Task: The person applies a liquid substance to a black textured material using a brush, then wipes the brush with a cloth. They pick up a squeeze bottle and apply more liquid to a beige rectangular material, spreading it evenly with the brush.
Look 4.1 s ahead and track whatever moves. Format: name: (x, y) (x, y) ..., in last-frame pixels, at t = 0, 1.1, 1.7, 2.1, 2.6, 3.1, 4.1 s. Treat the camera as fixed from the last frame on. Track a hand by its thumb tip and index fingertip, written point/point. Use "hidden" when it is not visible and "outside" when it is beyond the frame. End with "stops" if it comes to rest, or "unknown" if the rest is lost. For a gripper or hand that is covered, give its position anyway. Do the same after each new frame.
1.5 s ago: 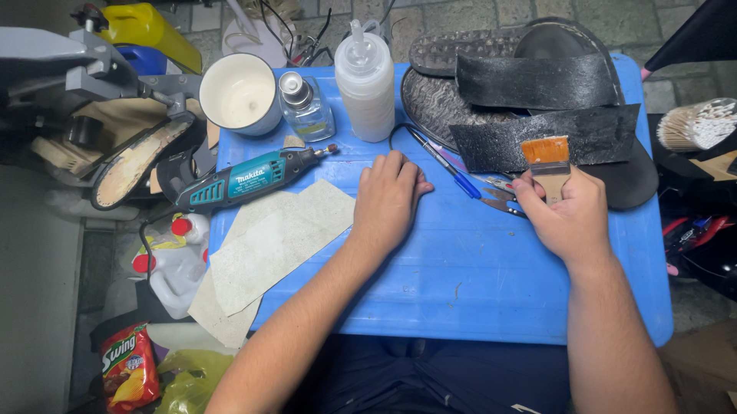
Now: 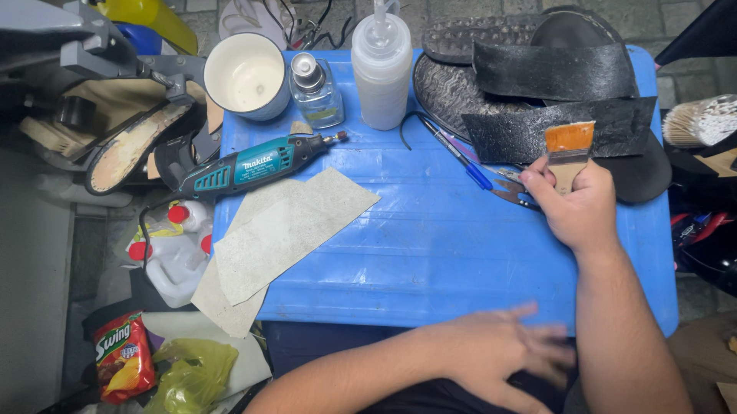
wooden brush with orange bristles: (565, 168) (402, 257) (378, 236) (402, 254) (451, 224) (435, 231) (435, 224)
white cloth rag: hidden (270, 247) (245, 279) (275, 343) (392, 251) (391, 239) (375, 238)
left hand: (545, 409)/(559, 356) (237, 245)/(232, 248) (235, 280)/(229, 283) (264, 323)/(269, 313) (408, 258)/(407, 236) (413, 235)/(407, 230) (356, 211)/(347, 206)
right hand: (525, 179)/(531, 179) (411, 268)/(407, 267) (384, 247)/(378, 246) (405, 259)/(400, 258) (454, 235)/(446, 234) (438, 243)/(430, 236) (434, 235)/(424, 237)

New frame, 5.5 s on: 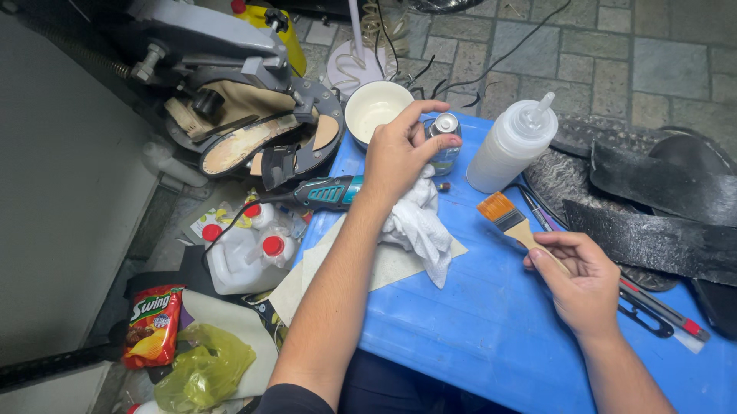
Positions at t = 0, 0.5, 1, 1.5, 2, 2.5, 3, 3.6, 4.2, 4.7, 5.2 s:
wooden brush with orange bristles: (523, 232) (523, 233) (525, 231) (523, 232) (526, 232) (528, 230) (528, 233) (529, 232) (530, 236) (534, 240) (540, 185)
left hand: (457, 144)/(444, 112) (457, 141)/(441, 123) (458, 137)/(441, 115) (457, 142)/(441, 119) (460, 142)/(442, 122) (460, 142)/(444, 122) (458, 143)/(443, 122) (458, 143)/(443, 122) (458, 143)/(443, 121) (459, 143)/(443, 120) (444, 174)/(420, 170)
right hand: (536, 254)/(540, 237) (538, 254)/(541, 237) (538, 251)/(542, 234) (538, 254)/(540, 238) (544, 256)/(544, 238) (545, 255)/(546, 236) (545, 257)/(546, 237) (545, 259)/(547, 239) (547, 260)/(548, 241) (555, 261)/(558, 248) (589, 205)/(589, 189)

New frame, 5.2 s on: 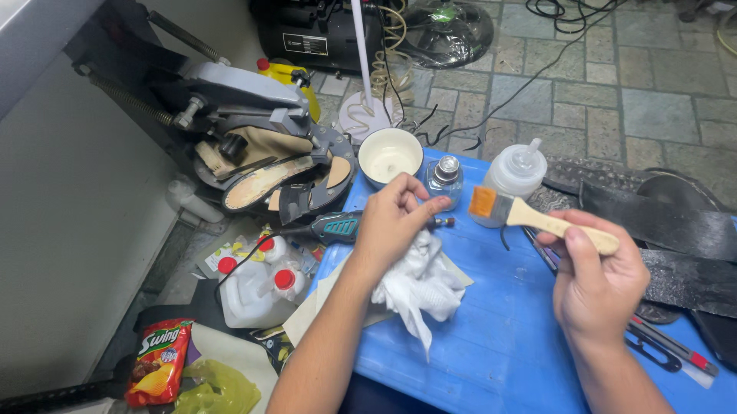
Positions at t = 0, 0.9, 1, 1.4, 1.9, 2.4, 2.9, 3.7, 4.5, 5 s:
wooden brush with orange bristles: (527, 215) (481, 172) (481, 172) (486, 170) (484, 176) (484, 178) (482, 178) (471, 181) (468, 181) (488, 175)
white cloth rag: (420, 285) (420, 285) (420, 285) (420, 285) (420, 285) (420, 285) (420, 285) (420, 285) (403, 366) hidden
left hand: (445, 204)/(424, 201) (485, 256)/(463, 257) (485, 257)/(463, 257) (484, 258)/(463, 258) (489, 265)/(466, 263) (489, 265)/(467, 263) (490, 266)/(466, 264) (488, 267)/(466, 263) (496, 401)/(512, 368) outside
right hand: (569, 232)/(569, 218) (496, 190)/(508, 172) (498, 190)/(509, 173) (503, 188)/(514, 172) (504, 191)/(513, 177) (504, 193)/(513, 179) (507, 191)/(512, 179) (487, 209)/(485, 197) (489, 206)/(488, 199) (506, 200)/(508, 204)

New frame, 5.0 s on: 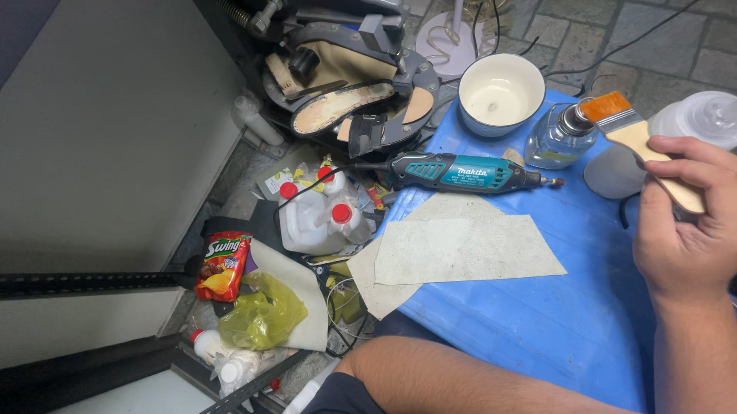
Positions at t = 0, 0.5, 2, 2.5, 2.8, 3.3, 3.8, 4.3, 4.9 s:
wooden brush with orange bristles: (634, 138) (648, 140) (632, 151) (638, 269) (608, 270) (608, 299) (597, 289) (585, 278) (649, 273)
white cloth rag: hidden hidden (519, 332) (571, 295) (564, 299) (586, 322) (601, 306) (577, 304) (552, 264)
left hand: outside outside (502, 302)/(485, 274) (550, 258)/(542, 236) (549, 247)/(557, 237) (598, 292)/(608, 272) (598, 259)/(599, 254) (587, 268)/(571, 260) (561, 221)/(537, 215)
right hand: (652, 175)/(657, 181) (662, 179)/(665, 181) (656, 189)/(676, 179) (700, 289)/(697, 277) (659, 292)/(665, 283) (606, 313)/(605, 285) (581, 303)/(575, 280) (589, 301)/(581, 281) (646, 283)/(624, 277)

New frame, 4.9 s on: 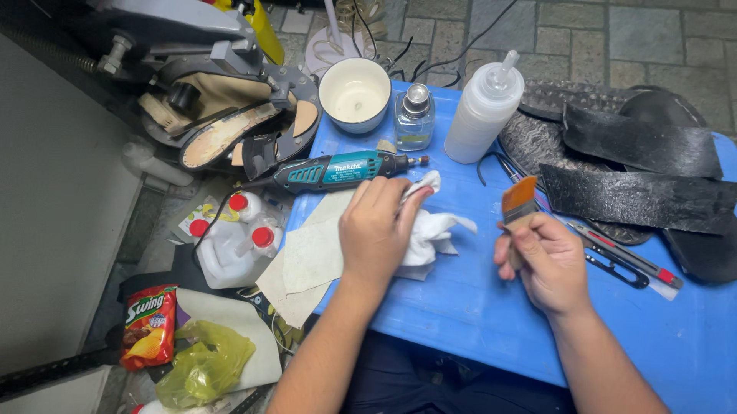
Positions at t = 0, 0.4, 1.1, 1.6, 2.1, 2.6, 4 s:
wooden brush with orange bristles: (521, 222) (473, 232) (464, 237) (457, 239) (457, 251) (501, 200) (444, 103)
white cloth rag: (426, 230) (443, 231) (438, 243) (427, 241) (378, 212) (412, 229) (418, 234)
left hand: (426, 192)/(407, 191) (423, 195)/(427, 196) (444, 219)/(444, 211) (433, 215)/(430, 205) (363, 184)/(361, 193) (444, 294)/(423, 223) (431, 289)/(431, 245)
right hand: (519, 230)/(505, 230) (476, 245)/(464, 239) (464, 251)/(454, 247) (467, 249)/(455, 248) (466, 256)/(458, 260) (508, 223)/(515, 206) (474, 123)/(466, 116)

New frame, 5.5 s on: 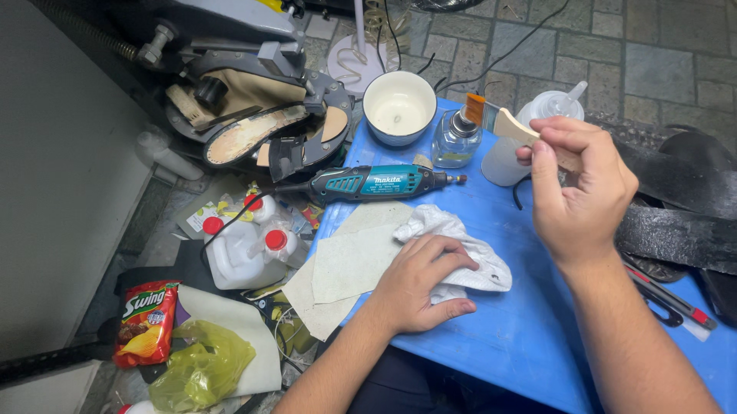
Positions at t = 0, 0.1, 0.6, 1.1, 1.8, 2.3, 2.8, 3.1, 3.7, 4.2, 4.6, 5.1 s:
wooden brush with orange bristles: (512, 127) (506, 129) (507, 124) (508, 126) (506, 130) (505, 132) (515, 135) (525, 227) (506, 254) (497, 267) (489, 263) (495, 269)
white cloth rag: (458, 251) (458, 250) (456, 250) (464, 255) (465, 255) (463, 255) (464, 260) (461, 257) (466, 269) (481, 291) (478, 278) (465, 285)
left hand: (474, 312)/(472, 269) (474, 312)/(472, 269) (474, 312)/(469, 269) (464, 287)/(462, 259) (451, 262)/(434, 236) (450, 261)/(426, 233) (454, 266)/(425, 237) (455, 257)/(421, 217) (463, 244)/(445, 211) (489, 258)/(486, 247) (485, 226)/(471, 238) (487, 232)/(469, 238)
right hand: (536, 140)/(542, 138) (540, 141)/(541, 140) (542, 137)/(539, 137) (532, 141)/(539, 129) (526, 147)/(542, 131) (526, 150)/(541, 134) (541, 156)/(545, 139) (569, 236)/(566, 223) (539, 262)/(533, 255) (499, 279)/(498, 264) (491, 273)/(486, 264) (499, 278)/(501, 264)

